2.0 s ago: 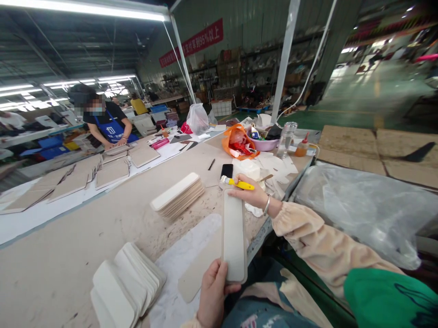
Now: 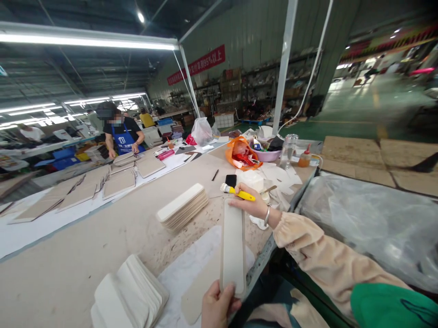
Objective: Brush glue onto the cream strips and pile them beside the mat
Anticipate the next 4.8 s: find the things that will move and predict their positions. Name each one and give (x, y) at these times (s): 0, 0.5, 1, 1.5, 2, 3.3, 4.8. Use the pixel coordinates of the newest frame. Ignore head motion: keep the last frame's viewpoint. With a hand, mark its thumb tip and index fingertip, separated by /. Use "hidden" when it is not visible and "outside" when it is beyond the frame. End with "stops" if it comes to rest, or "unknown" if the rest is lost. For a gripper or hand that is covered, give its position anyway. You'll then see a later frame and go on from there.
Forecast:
yellow-handled glue brush: (239, 193) (216, 176) (200, 179) (203, 178) (236, 241) (236, 243) (234, 248)
layered cream strip: (233, 247) (190, 209) (177, 200) stops
left hand: (234, 282)/(233, 283) (173, 225)/(175, 230) (158, 209)/(157, 215) (156, 218)/(152, 217) outside/(187, 316) outside/(191, 326) outside/(191, 326)
right hand: (230, 203)/(237, 195) (209, 183)/(215, 181) (195, 182)/(197, 180) (199, 185)/(201, 182) (233, 236)/(231, 240) (228, 244)/(231, 245) (227, 248)/(231, 252)

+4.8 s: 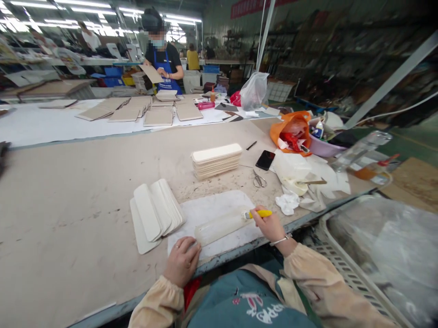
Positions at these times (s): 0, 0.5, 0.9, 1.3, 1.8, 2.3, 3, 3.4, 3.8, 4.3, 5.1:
yellow-handled glue brush: (258, 214) (221, 243) (249, 226) (239, 226) (224, 229) (214, 230) (246, 222) (246, 227) (243, 228) (274, 233) (278, 233)
left hand: (197, 250)/(201, 247) (197, 250)/(201, 246) (197, 250)/(201, 246) (197, 250)/(201, 246) (196, 251)/(200, 247) (197, 250)/(201, 247) (197, 250)/(201, 246) (196, 250)/(201, 246) (191, 252)/(195, 248) (143, 241)/(140, 237) (145, 233)/(147, 231)
right hand: (252, 211)/(252, 216) (216, 245)/(217, 245) (243, 224)/(245, 227) (236, 223)/(236, 229) (219, 225)/(220, 232) (214, 225)/(215, 231) (242, 222)/(243, 224) (240, 227)/(239, 228) (238, 229)/(236, 227) (268, 231)/(266, 229) (273, 232)/(270, 227)

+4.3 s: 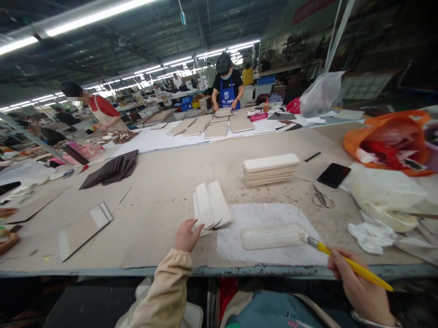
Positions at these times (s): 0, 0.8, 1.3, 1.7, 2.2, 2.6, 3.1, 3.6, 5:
yellow-handled glue brush: (342, 261) (348, 262) (349, 247) (352, 256) (312, 219) (305, 219) (279, 237) (306, 239) (312, 238)
thin cream strip: (204, 205) (204, 200) (254, 243) (298, 270) (271, 233) stops
left hand: (203, 225)/(200, 221) (205, 219)/(206, 218) (245, 252)/(241, 251) (260, 252)/(258, 259) (245, 230)/(244, 234) (244, 230)/(242, 233) (245, 230)/(243, 234) (244, 230)/(242, 235) (254, 253)/(252, 240)
right hand: (332, 254)/(330, 253) (339, 258)/(335, 252) (344, 250)/(337, 242) (336, 258)/(343, 254) (297, 225)/(303, 220) (294, 226)/(296, 218) (275, 244)/(274, 239) (297, 243)/(298, 240) (303, 239)/(304, 235)

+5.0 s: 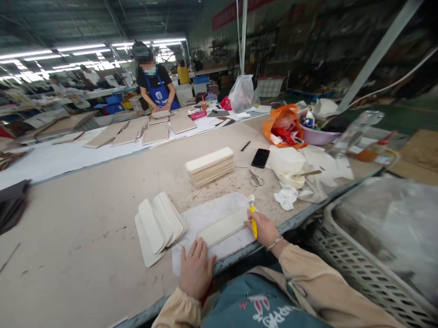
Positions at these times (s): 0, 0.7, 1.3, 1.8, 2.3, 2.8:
yellow-handled glue brush: (253, 218) (259, 207) (297, 178) (306, 160) (300, 160) (292, 160)
beige backing strip: (224, 235) (227, 235) (259, 206) (267, 163) (265, 209) (270, 188)
thin cream strip: (223, 229) (225, 229) (250, 204) (256, 177) (259, 207) (258, 201)
left hand: (211, 255)/(208, 242) (207, 249)/(207, 242) (211, 215)/(216, 210) (225, 197)/(223, 196) (220, 234)/(227, 228) (218, 226)/(221, 226)
right hand: (248, 222)/(248, 218) (248, 213)/(255, 208) (286, 188)/(297, 181) (293, 164)/(301, 165) unknown

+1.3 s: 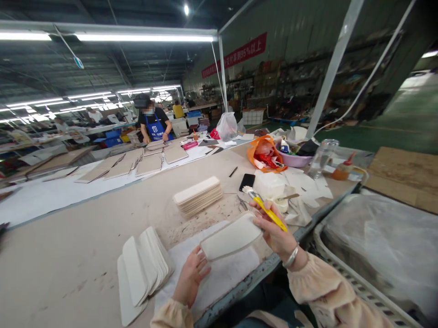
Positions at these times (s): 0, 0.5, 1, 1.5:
yellow-handled glue brush: (266, 209) (274, 190) (267, 192) (260, 193)
beige backing strip: (232, 241) (235, 215) (234, 245) (235, 240)
thin cream strip: (231, 237) (234, 209) (229, 243) (232, 235)
left hand: (195, 252)/(203, 245) (206, 232)/(205, 230) (190, 277)/(204, 268) (193, 268)/(199, 266)
right hand: (257, 220)/(268, 211) (264, 195)/(272, 194) unknown

